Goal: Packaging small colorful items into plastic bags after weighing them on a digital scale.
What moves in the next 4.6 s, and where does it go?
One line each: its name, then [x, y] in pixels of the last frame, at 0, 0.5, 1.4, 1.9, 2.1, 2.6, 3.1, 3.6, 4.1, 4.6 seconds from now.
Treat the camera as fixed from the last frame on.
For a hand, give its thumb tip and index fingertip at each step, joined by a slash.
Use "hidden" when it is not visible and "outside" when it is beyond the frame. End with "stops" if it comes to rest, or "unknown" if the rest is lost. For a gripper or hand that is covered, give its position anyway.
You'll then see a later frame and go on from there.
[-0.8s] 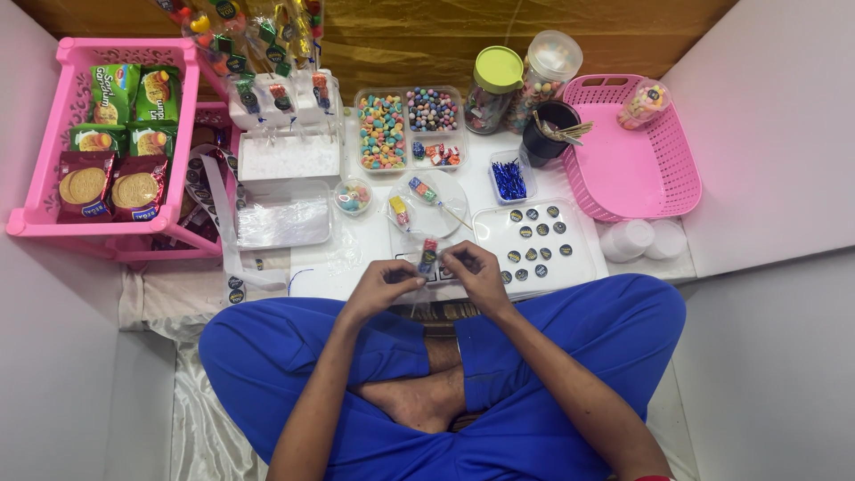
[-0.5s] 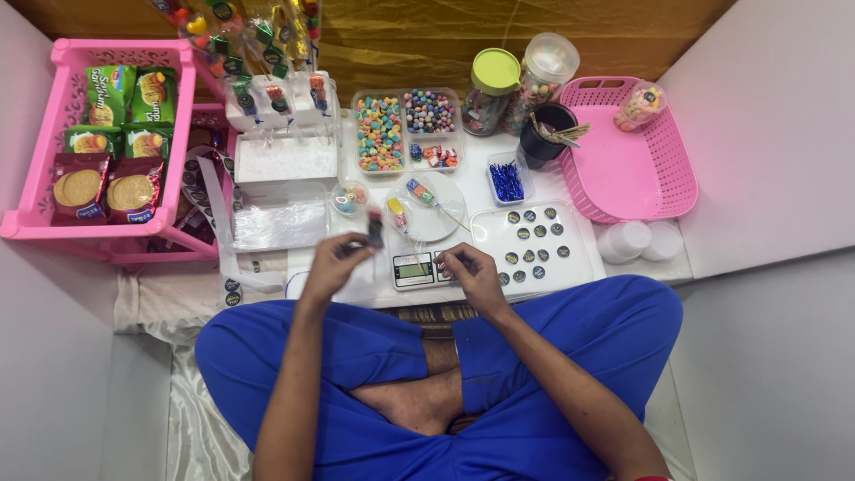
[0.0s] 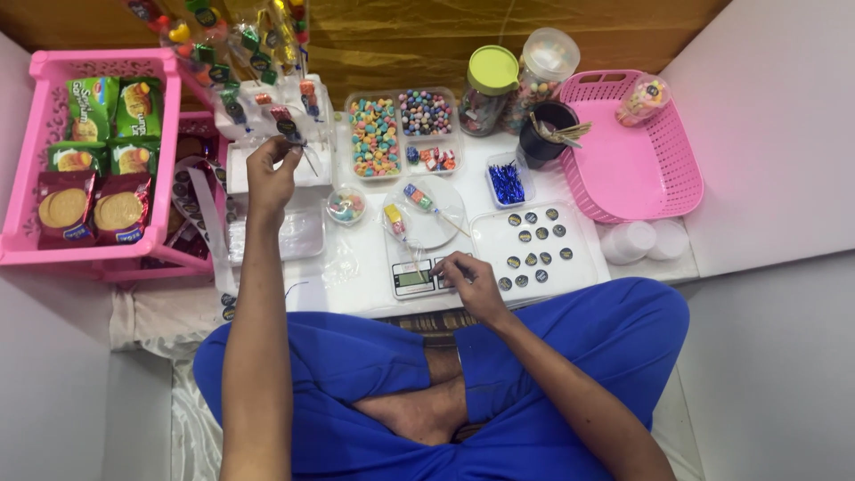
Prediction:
wrapped multicolored candy skewer with black sticker: [287, 128] [294, 121] [300, 122] [308, 126] stops
left hand: [299, 148]/[299, 139] [304, 140]/[303, 129] [309, 144]/[309, 136] [313, 147]/[313, 138] [312, 147]/[310, 138] [317, 148]/[311, 138] [304, 172]/[292, 156] [318, 222]/[310, 202] [397, 256]/[401, 262] [374, 246]/[375, 240]
right hand: [441, 263]/[435, 271] [457, 253]/[429, 274] [450, 258]/[426, 278] [449, 261]/[426, 282] [448, 262]/[426, 282] [446, 263]/[425, 282] [446, 263]/[426, 281] [443, 264]/[441, 263] [423, 281]/[421, 290] [417, 280]/[410, 286]

